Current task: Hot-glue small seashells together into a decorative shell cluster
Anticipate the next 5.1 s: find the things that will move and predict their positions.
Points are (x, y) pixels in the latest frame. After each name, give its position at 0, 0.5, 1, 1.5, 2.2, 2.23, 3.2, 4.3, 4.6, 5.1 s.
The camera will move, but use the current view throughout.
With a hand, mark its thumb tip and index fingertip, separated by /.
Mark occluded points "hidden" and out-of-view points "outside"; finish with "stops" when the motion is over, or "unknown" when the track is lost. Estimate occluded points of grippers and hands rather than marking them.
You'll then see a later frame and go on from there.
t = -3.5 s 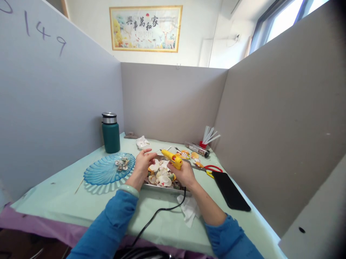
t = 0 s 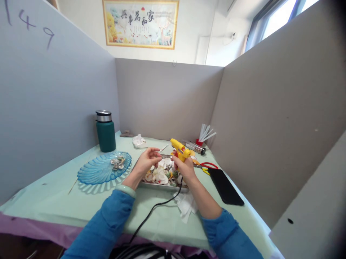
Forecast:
yellow hot glue gun: (181, 150) (178, 150) (169, 157) (169, 157) (167, 159) (167, 159) (167, 159) (170, 156) (167, 158) (172, 156)
left hand: (163, 158)/(159, 151) (163, 158)/(159, 152) (156, 153)/(150, 149) (154, 151)/(147, 147) (152, 150)/(145, 147) (152, 150)/(145, 147) (152, 150)/(145, 146) (152, 150)/(144, 146) (152, 150)/(146, 145) (152, 152)/(151, 147)
right hand: (173, 157)/(173, 154) (172, 157)/(172, 154) (168, 163)/(167, 162) stops

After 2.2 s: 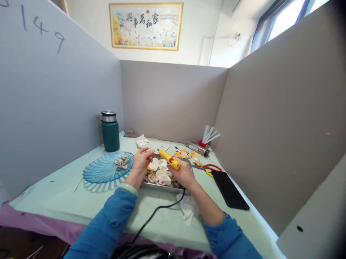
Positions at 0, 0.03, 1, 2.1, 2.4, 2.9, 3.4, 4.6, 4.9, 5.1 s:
yellow hot glue gun: (170, 160) (170, 160) (171, 160) (173, 157) (171, 159) (175, 157) (180, 156) (186, 151) stops
left hand: (156, 151)/(149, 148) (156, 150)/(148, 148) (155, 150)/(149, 146) (155, 150)/(148, 146) (156, 151)/(150, 146) (155, 153)/(155, 147) (159, 157)/(160, 152) (161, 156)/(155, 151) (165, 160)/(159, 154) (164, 159)/(159, 153)
right hand: (170, 165)/(169, 165) (170, 165)/(169, 165) (171, 165)/(170, 166) (172, 163)/(170, 162) (170, 165)/(169, 165) (171, 164)/(170, 164) (176, 167)/(177, 169) (177, 156)/(178, 156) (175, 158)/(176, 155) (175, 159)/(176, 155)

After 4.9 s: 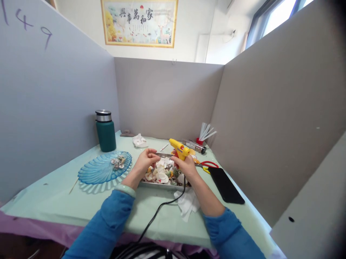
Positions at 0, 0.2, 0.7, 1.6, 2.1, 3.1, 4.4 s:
white seashell: hidden hidden (157, 164) (164, 162) stops

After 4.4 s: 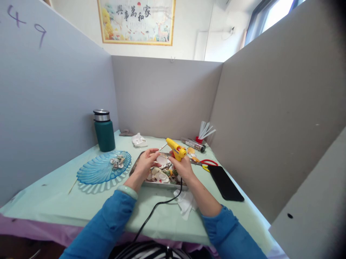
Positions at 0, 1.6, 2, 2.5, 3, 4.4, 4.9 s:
left hand: (160, 152)/(158, 150) (163, 157)/(159, 151) (165, 159)/(162, 153) (165, 160)/(164, 153) (162, 153)/(163, 151) stops

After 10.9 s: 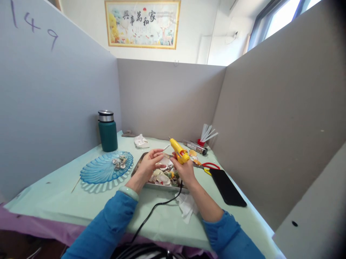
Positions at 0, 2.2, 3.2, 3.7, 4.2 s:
yellow hot glue gun: (180, 151) hidden (176, 153) (172, 157) (173, 156)
white seashell: (165, 162) (163, 162) (158, 156) stops
left hand: (164, 155)/(163, 151) (162, 154)/(160, 149) (157, 154)/(151, 146) (153, 152)/(148, 144) (156, 153)/(151, 144)

